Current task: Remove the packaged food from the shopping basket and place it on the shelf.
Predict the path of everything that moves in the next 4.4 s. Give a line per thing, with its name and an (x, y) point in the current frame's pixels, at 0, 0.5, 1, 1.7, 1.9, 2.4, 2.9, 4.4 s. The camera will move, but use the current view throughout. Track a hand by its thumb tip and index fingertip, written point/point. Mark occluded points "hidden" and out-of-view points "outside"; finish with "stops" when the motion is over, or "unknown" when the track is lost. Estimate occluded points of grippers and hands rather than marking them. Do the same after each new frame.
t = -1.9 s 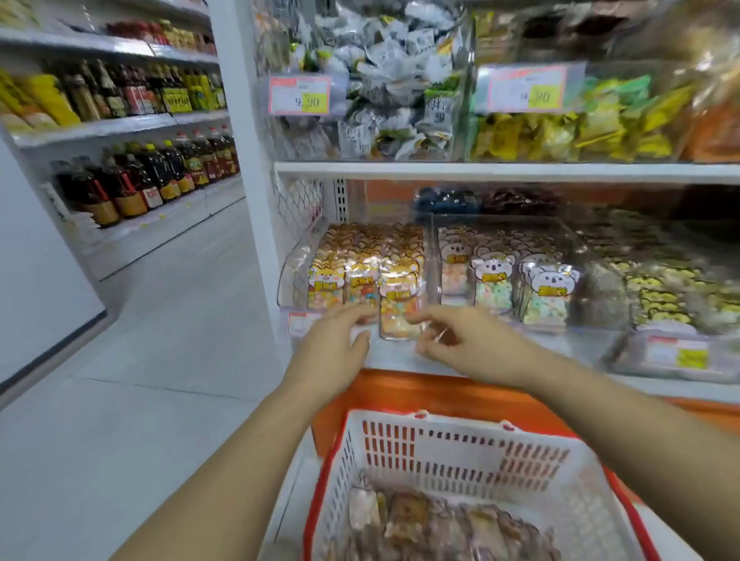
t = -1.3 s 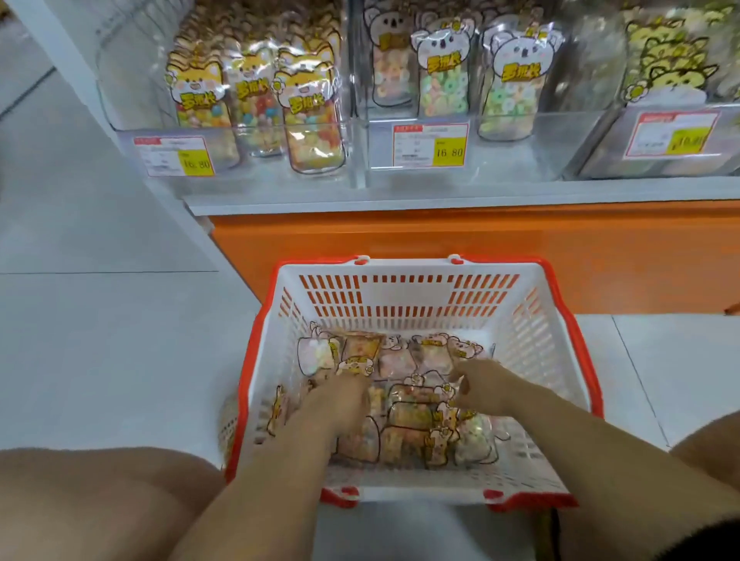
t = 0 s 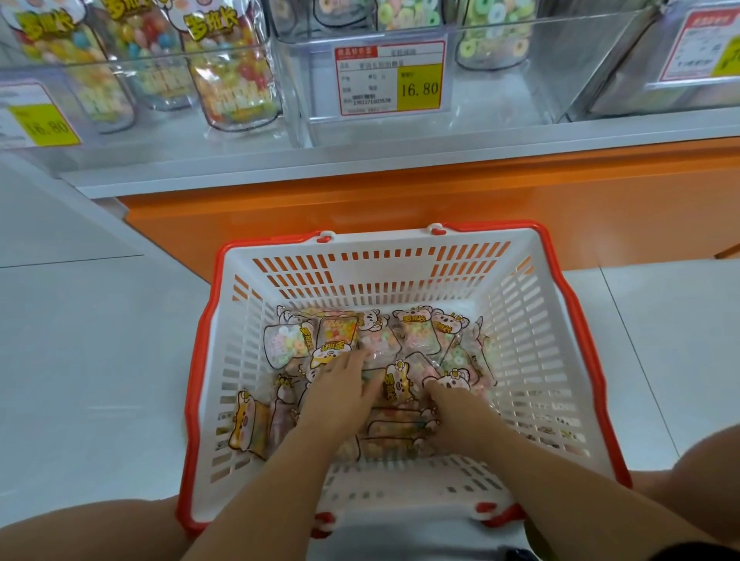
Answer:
bunch of yellow fox candy packets: (394, 416) (405, 401) (423, 365) (394, 299) (248, 155) outside (142, 58) (166, 85)
left hand: (383, 377)/(371, 351) (382, 380)/(381, 354) (361, 343)/(360, 351) (390, 314)/(377, 267) (245, 182)/(224, 143) outside (127, 63)/(109, 53) (165, 96)/(129, 93)
right hand: (428, 445)/(423, 404) (439, 427)/(436, 413) (456, 355)/(459, 341) (356, 210)/(396, 131) (210, 143)/(319, 49) outside (154, 83)/(172, 65) (173, 89)/(222, 29)

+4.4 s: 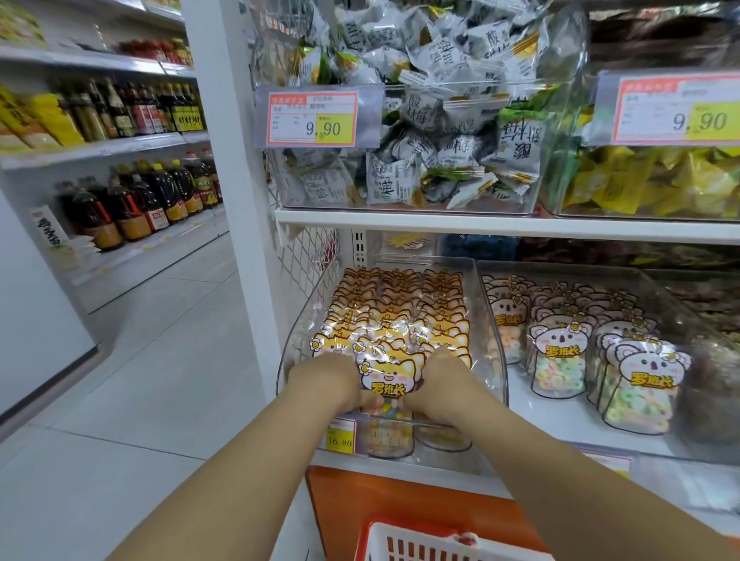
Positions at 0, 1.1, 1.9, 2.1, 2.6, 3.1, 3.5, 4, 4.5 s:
left hand: (385, 402)/(353, 385) (374, 402)/(356, 392) outside/(493, 554) outside outside outside outside outside outside
right hand: (396, 404)/(430, 366) (425, 397)/(431, 410) outside outside outside outside outside outside outside

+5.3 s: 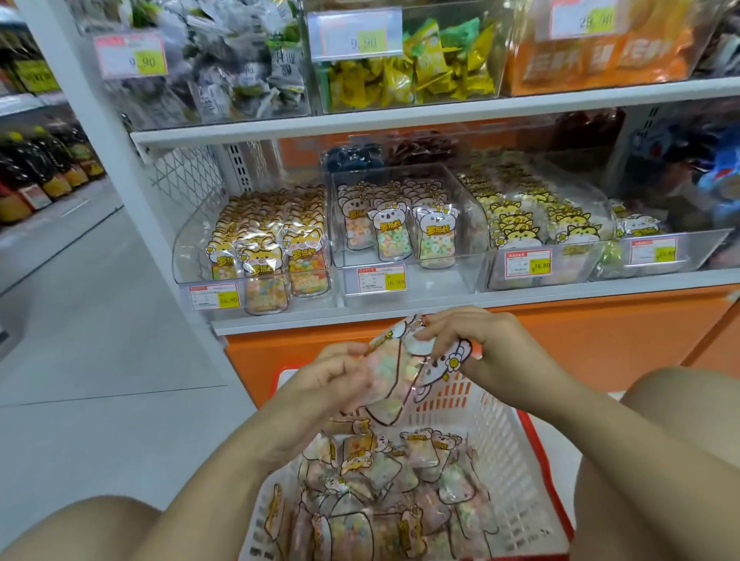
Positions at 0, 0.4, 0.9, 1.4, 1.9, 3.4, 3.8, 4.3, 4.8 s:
bunch of white koala candy packets: (407, 368) (384, 389) (412, 398) (402, 365) (381, 294) (362, 223) stops
left hand: (374, 385)/(373, 391) (346, 382)/(353, 327) (407, 424)/(395, 361) (378, 370)/(350, 323) (390, 287)/(349, 258) (366, 267)/(369, 255) (368, 267)/(367, 251) (376, 272)/(367, 256) (372, 264)/(363, 249)
right hand: (465, 366)/(433, 362) (445, 392)/(432, 388) (422, 368)/(418, 351) (414, 342)/(415, 338) (379, 271)/(386, 276) (374, 236)/(408, 193) (377, 233)/(406, 199) (381, 228)/(394, 212) (395, 226)/(401, 184)

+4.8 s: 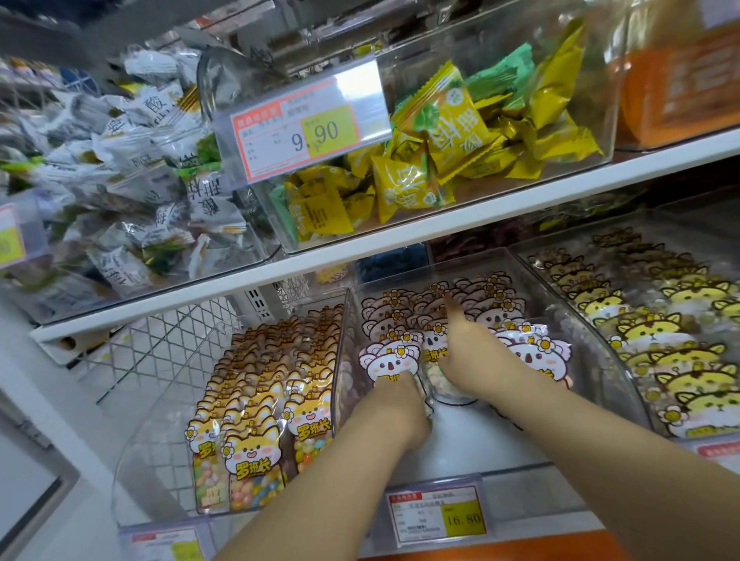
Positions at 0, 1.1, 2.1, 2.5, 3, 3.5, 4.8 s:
koala packet of green ring candy: (439, 364) (439, 364) (439, 364) (439, 364) (438, 348) (445, 348) (450, 351)
koala packet of pastel ring candy: (540, 364) (540, 364) (522, 389) (522, 410) (535, 374) (535, 374) (518, 361)
left hand: (424, 422)/(408, 391) (432, 419)/(422, 387) (435, 411)/(432, 380) (425, 418)/(436, 393) (431, 434)/(440, 395) (422, 442)/(428, 395) (432, 400)/(472, 353)
right hand: (450, 357)/(449, 290) (472, 342)/(447, 296) (519, 352)/(490, 353) (486, 351)/(462, 334) (434, 359)/(437, 325) (461, 351)/(454, 332) (516, 398)/(503, 392)

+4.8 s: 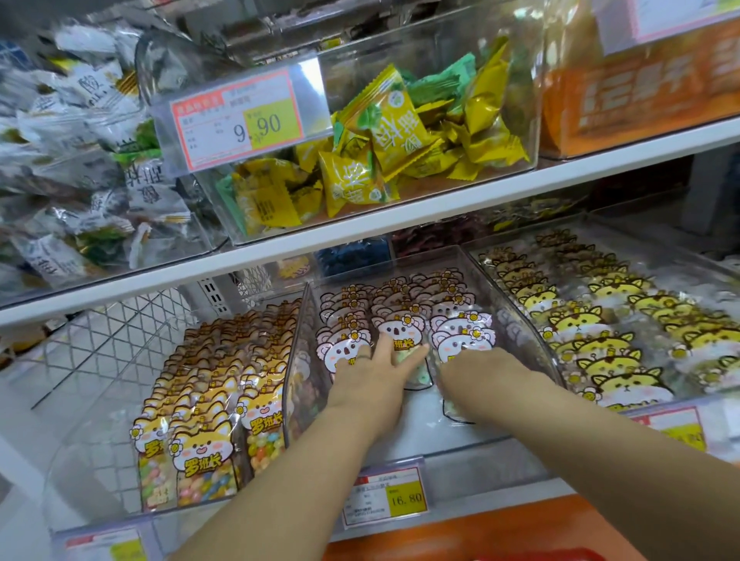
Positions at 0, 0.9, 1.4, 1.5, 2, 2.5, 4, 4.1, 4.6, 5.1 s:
bunch of white koala candy packets: (346, 353) (329, 385) (329, 385) (329, 385) (337, 367) (345, 351) (350, 359) (348, 357) (348, 391) (348, 391)
koala packet of green ring candy: (405, 345) (405, 344) (405, 350) (408, 348) (410, 358) (405, 362) stops
koala packet of pastel ring candy: (465, 353) (466, 361) (466, 359) (467, 359) (463, 359) (462, 355) (464, 356) (464, 354) (468, 372) (468, 372)
left hand: (386, 392)/(425, 346) (414, 322)/(395, 324) (409, 333)/(391, 312) (409, 326)/(386, 309) (396, 361)/(383, 333) (369, 408)/(355, 368) (356, 405)/(402, 398) (354, 402)/(387, 396) outside/(367, 529) outside
right hand: (463, 388)/(453, 382) (456, 402)/(458, 404) (453, 402)/(452, 398) (452, 403)/(451, 396) (470, 393)/(449, 388) (472, 393)/(450, 389) (471, 408)/(456, 400) (466, 407)/(455, 397) (443, 553)/(424, 522) outside

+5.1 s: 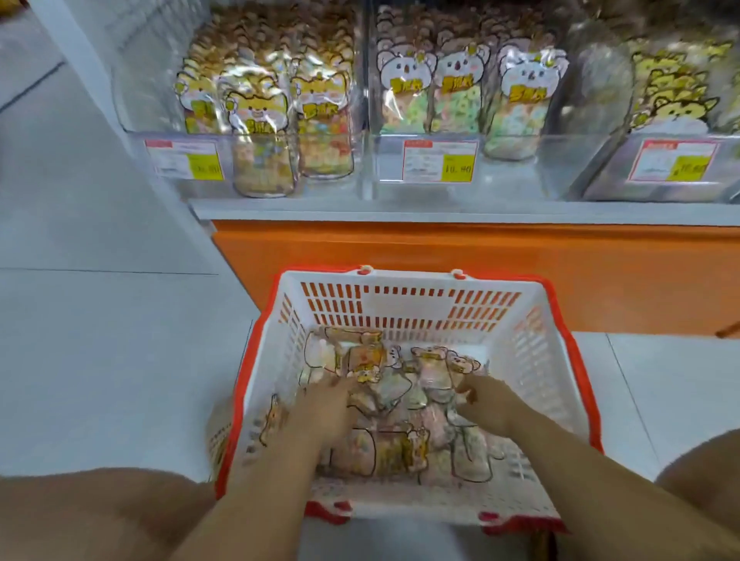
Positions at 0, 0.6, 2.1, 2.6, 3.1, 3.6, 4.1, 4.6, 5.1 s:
bunch of white koala candy packets: (430, 372) (430, 372) (441, 364) (437, 298) (418, 264) (393, 289) (413, 241) (416, 256) (472, 40)
left hand: (356, 416)/(357, 377) (368, 421)/(361, 387) (392, 368)/(386, 379) (373, 313)/(350, 289) (383, 299)/(402, 282) (385, 319)/(403, 301) (399, 222)/(332, 224) (391, 223)/(390, 214) (510, 29)/outside
right hand: (456, 409)/(458, 394) (428, 382)/(434, 403) (467, 383)/(467, 389) (482, 342)/(467, 334) (488, 303)/(472, 307) (463, 330)/(463, 367) (537, 268)/(553, 233) (459, 270)/(470, 224) (506, 72)/(504, 17)

